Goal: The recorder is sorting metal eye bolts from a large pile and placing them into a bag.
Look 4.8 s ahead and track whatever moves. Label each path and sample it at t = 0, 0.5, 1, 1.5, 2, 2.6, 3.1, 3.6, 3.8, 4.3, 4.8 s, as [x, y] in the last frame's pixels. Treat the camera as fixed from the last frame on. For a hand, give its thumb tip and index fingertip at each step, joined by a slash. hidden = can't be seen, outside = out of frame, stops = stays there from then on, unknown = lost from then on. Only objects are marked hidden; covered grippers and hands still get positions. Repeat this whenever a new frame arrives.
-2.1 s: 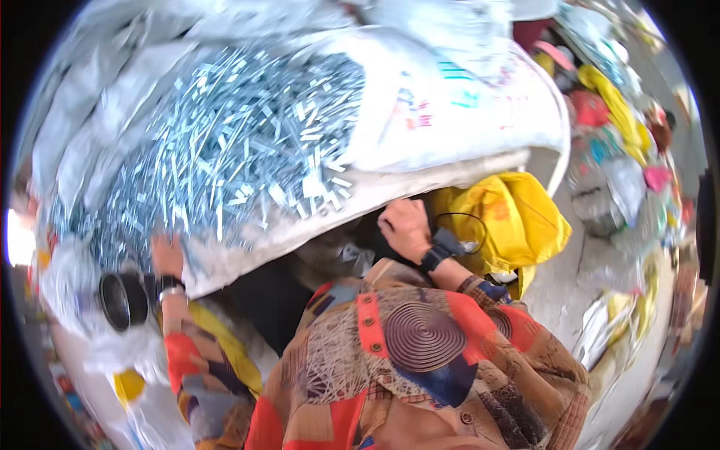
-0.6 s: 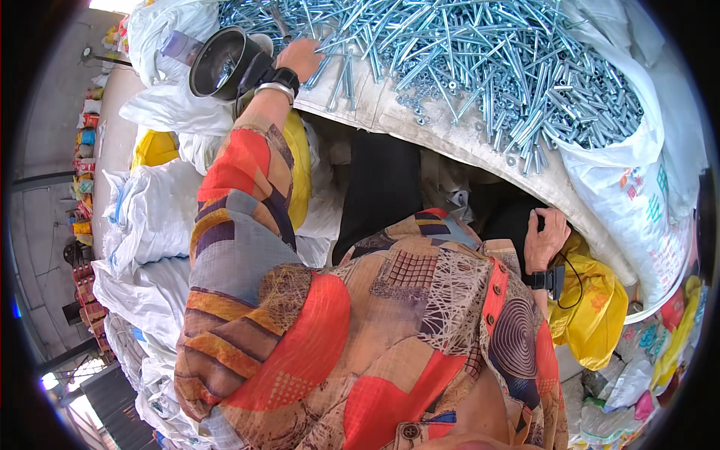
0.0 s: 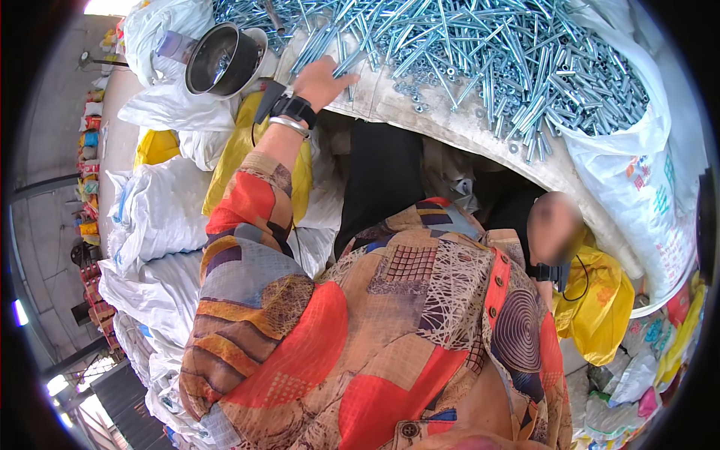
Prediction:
bunch of long silver bolts: [318, 47] [317, 47] [315, 44] [311, 49] [313, 45] [286, 38] [302, 47] [483, 191] [489, 199] [494, 210] [463, 154]
left hand: [351, 75]/[333, 75] [348, 80]/[330, 76] [310, 56]/[294, 50] [314, 66]/[296, 53] [301, 81]/[310, 77] [313, 47]/[306, 48] [332, 49]/[332, 56] [478, 219]/[476, 214] [481, 240]/[477, 232] [482, 252]/[484, 237] [472, 176]/[464, 186]
right hand: [540, 202]/[544, 199] [540, 203]/[545, 200] [540, 202]/[544, 200] [539, 206]/[543, 207] [541, 207]/[544, 208] [542, 205]/[545, 204] [540, 205]/[544, 204] [490, 175]/[509, 132] [511, 176]/[506, 141] [512, 177]/[509, 171] unknown

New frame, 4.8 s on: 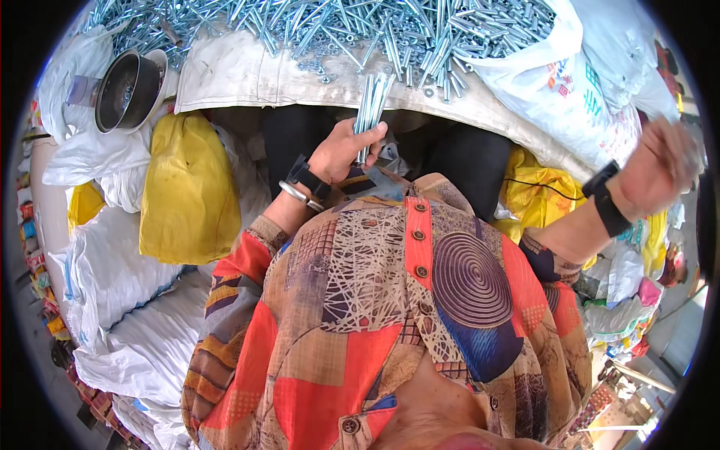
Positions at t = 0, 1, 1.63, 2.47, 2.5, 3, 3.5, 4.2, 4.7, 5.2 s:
bunch of long silver bolts: [370, 110] [359, 105] [361, 116] [356, 121] [355, 120] [307, 94] [300, 96] [306, 100] stops
long silver bolt: hidden hidden [401, 127] [398, 125] [398, 125] [350, 88] [340, 88] [348, 96] [350, 99] [352, 101]
short metal sleeve: hidden [437, 63] [431, 90] [417, 106] [414, 108] [340, 108] [332, 107] [340, 115] [341, 119] [342, 121]
left hand: [385, 128]/[380, 141] [378, 122]/[372, 126] [380, 133]/[377, 139] [377, 140]/[372, 141] [376, 140]/[372, 141] [328, 106]/[328, 113] [321, 106]/[320, 111] [329, 116]/[327, 119] stops
right hand: [689, 164]/[688, 168] [436, 59]/[438, 48] [439, 87]/[434, 77] [426, 100]/[427, 85] [423, 102]/[425, 86] [412, 84]/[416, 74] [426, 54]/[417, 41] [390, 48]/[416, 29] [410, 49]/[418, 35] [442, 69]/[432, 43]

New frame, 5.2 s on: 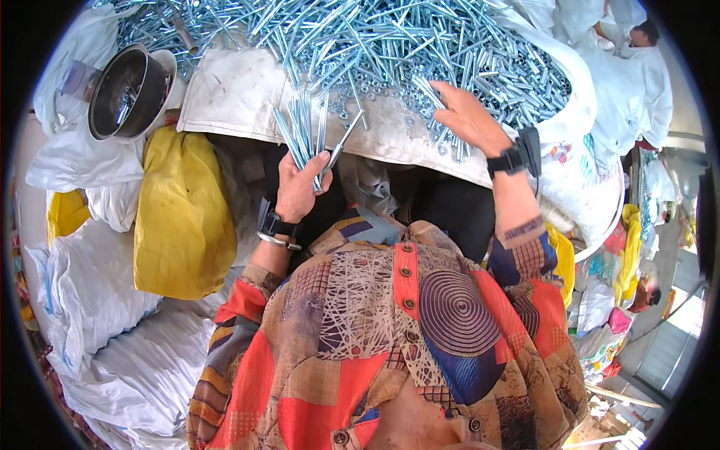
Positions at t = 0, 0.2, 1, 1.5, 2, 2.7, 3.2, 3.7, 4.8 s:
bunch of long silver bolts: [305, 135] [300, 139] [305, 128] [312, 134] [311, 137] [299, 154] [301, 145] [320, 130] [309, 131]
long silver bolt: [347, 136] [344, 140] [336, 129] [339, 135] [342, 144] [328, 176] [343, 158] [359, 138] [345, 134]
short metal sleeve: [335, 155] [332, 160] [327, 148] [331, 151] [332, 161] [320, 187] [334, 170] [348, 153] [335, 149]
small handful of silver bolts: [429, 93] [415, 68] hidden hidden hidden hidden hidden hidden hidden
left hand: [326, 154]/[322, 156] [324, 159]/[320, 161] [320, 147]/[316, 152] [323, 151]/[318, 153] [325, 161]/[321, 167] [312, 171]/[305, 173] [327, 174]/[323, 173] [340, 150]/[335, 155] [327, 148]/[323, 151]
right hand: [436, 112]/[429, 84] [431, 90]/[417, 61] [564, 204]/[561, 191] [571, 346]/[569, 343] [465, 391]/[465, 394] [499, 412]/[493, 419] [624, 343]/[619, 347] unknown

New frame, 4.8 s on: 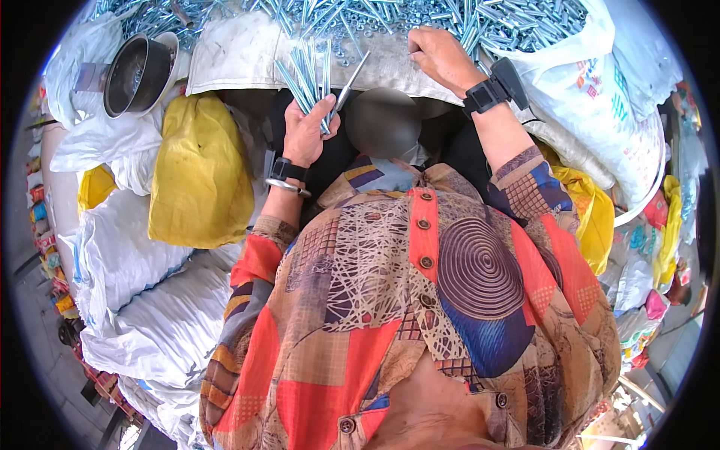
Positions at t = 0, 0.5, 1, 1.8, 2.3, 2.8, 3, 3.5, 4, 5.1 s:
bunch of long silver bolts: [308, 81] [306, 79] [294, 84] [294, 82] [300, 79] [309, 78] [311, 78] [307, 79] [307, 78] [310, 83]
long silver bolt: [352, 80] [352, 76] [337, 77] [339, 78] [346, 75] [358, 72] stops
right hand: [413, 50]/[414, 46] [384, 32]/[384, 32] [346, 75]/[343, 73] [396, 19]/[400, 17] [397, 36]/[396, 29] [405, 34]/[400, 26] [405, 29]/[401, 23] [405, 33]/[402, 32] [399, 43]/[399, 36] [381, 51]/[375, 41]

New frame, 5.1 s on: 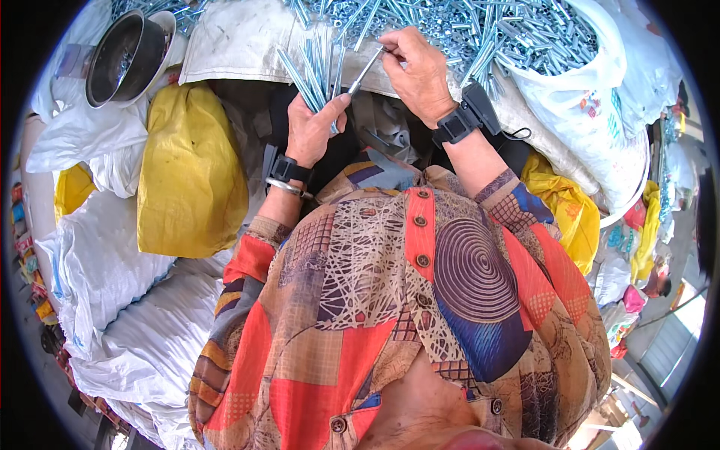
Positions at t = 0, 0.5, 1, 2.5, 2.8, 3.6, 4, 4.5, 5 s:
bunch of long silver bolts: [316, 80] [318, 77] [316, 77] [355, 29] [365, 40] [367, 42] [339, 19] outside outside
long silver bolt: [364, 71] [368, 73] [365, 71] [400, 52] [413, 59] [426, 58] [416, 38] stops
short metal sleeve: [353, 89] [357, 90] [355, 89] [383, 61] [396, 70] [411, 70] hidden hidden hidden
small metal nut: hidden hidden [388, 36] [439, 34] [445, 42] [453, 38] hidden hidden hidden
left hand: [347, 98]/[341, 97] [349, 99]/[345, 97] [347, 94]/[343, 97] [374, 58]/[369, 59] [388, 65]/[383, 68] [390, 60]/[392, 63] [365, 37]/[366, 34] [411, 26]/[403, 22] [423, 23]/[413, 21]
right hand: [389, 53]/[384, 42] [393, 48]/[391, 29] [390, 40]/[387, 30] [443, 32]/[440, 38] [446, 39]/[443, 44] [426, 54]/[420, 59] [414, 41]/[417, 36] [392, 52]/[406, 47] [419, 42]/[426, 18]

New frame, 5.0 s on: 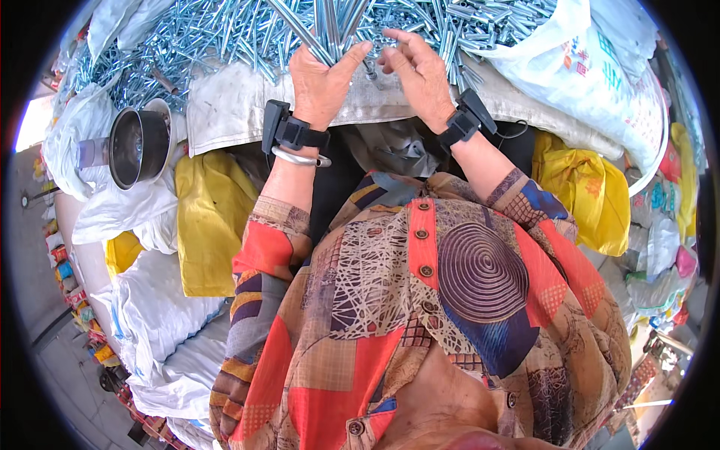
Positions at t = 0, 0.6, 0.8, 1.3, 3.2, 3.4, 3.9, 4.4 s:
bunch of long silver bolts: [330, 32] [338, 34] [337, 46] hidden [432, 131] hidden hidden hidden
left hand: [366, 46]/[359, 47] [373, 50]/[361, 42] [370, 49]/[362, 39] [363, 51]/[353, 44] [408, 175]/[400, 180] [387, 162]/[382, 159] [365, 180]/[362, 176] [345, 205]/[343, 202]
right hand: [377, 63]/[377, 35] [395, 45]/[383, 29] [397, 32]/[389, 25] [387, 45]/[382, 30] [431, 164]/[433, 165] [402, 170]/[399, 158] unknown

